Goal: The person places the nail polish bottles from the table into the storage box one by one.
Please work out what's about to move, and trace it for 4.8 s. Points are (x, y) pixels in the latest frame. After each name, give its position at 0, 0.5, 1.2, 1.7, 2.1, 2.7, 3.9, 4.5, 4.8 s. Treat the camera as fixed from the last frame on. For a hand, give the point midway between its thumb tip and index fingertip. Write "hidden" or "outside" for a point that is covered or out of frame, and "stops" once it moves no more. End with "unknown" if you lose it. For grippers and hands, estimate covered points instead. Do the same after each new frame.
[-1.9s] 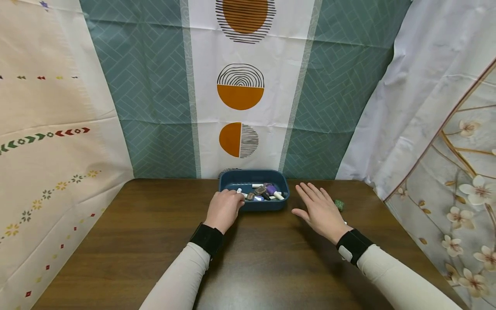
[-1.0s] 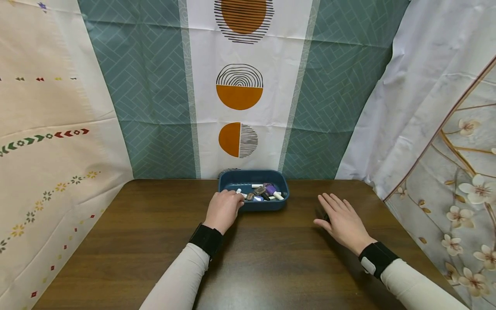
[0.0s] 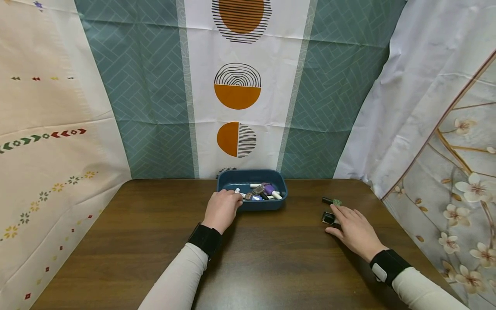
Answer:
black nail polish bottle with white cap: (330, 219) (331, 219) (331, 219) (330, 219) (330, 219) (322, 213) (289, 192) (277, 188) (273, 190)
right hand: (328, 219) (331, 221) (334, 227) (334, 227) (334, 226) (326, 219) (291, 197) (280, 192) (276, 193)

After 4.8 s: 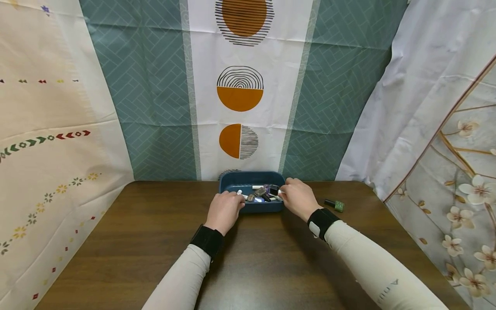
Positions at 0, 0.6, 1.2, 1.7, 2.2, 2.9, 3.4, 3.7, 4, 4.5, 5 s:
right hand: (279, 195) (277, 196) (277, 197) (276, 192) (285, 190) (305, 195) (319, 199) (323, 201) (327, 203) (333, 205) (335, 206)

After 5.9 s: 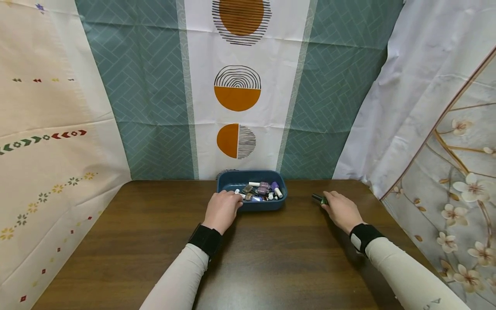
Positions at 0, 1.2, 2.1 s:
green nail polish bottle with black cap: (321, 200) (286, 184) hidden
right hand: (322, 200) (282, 186) unknown

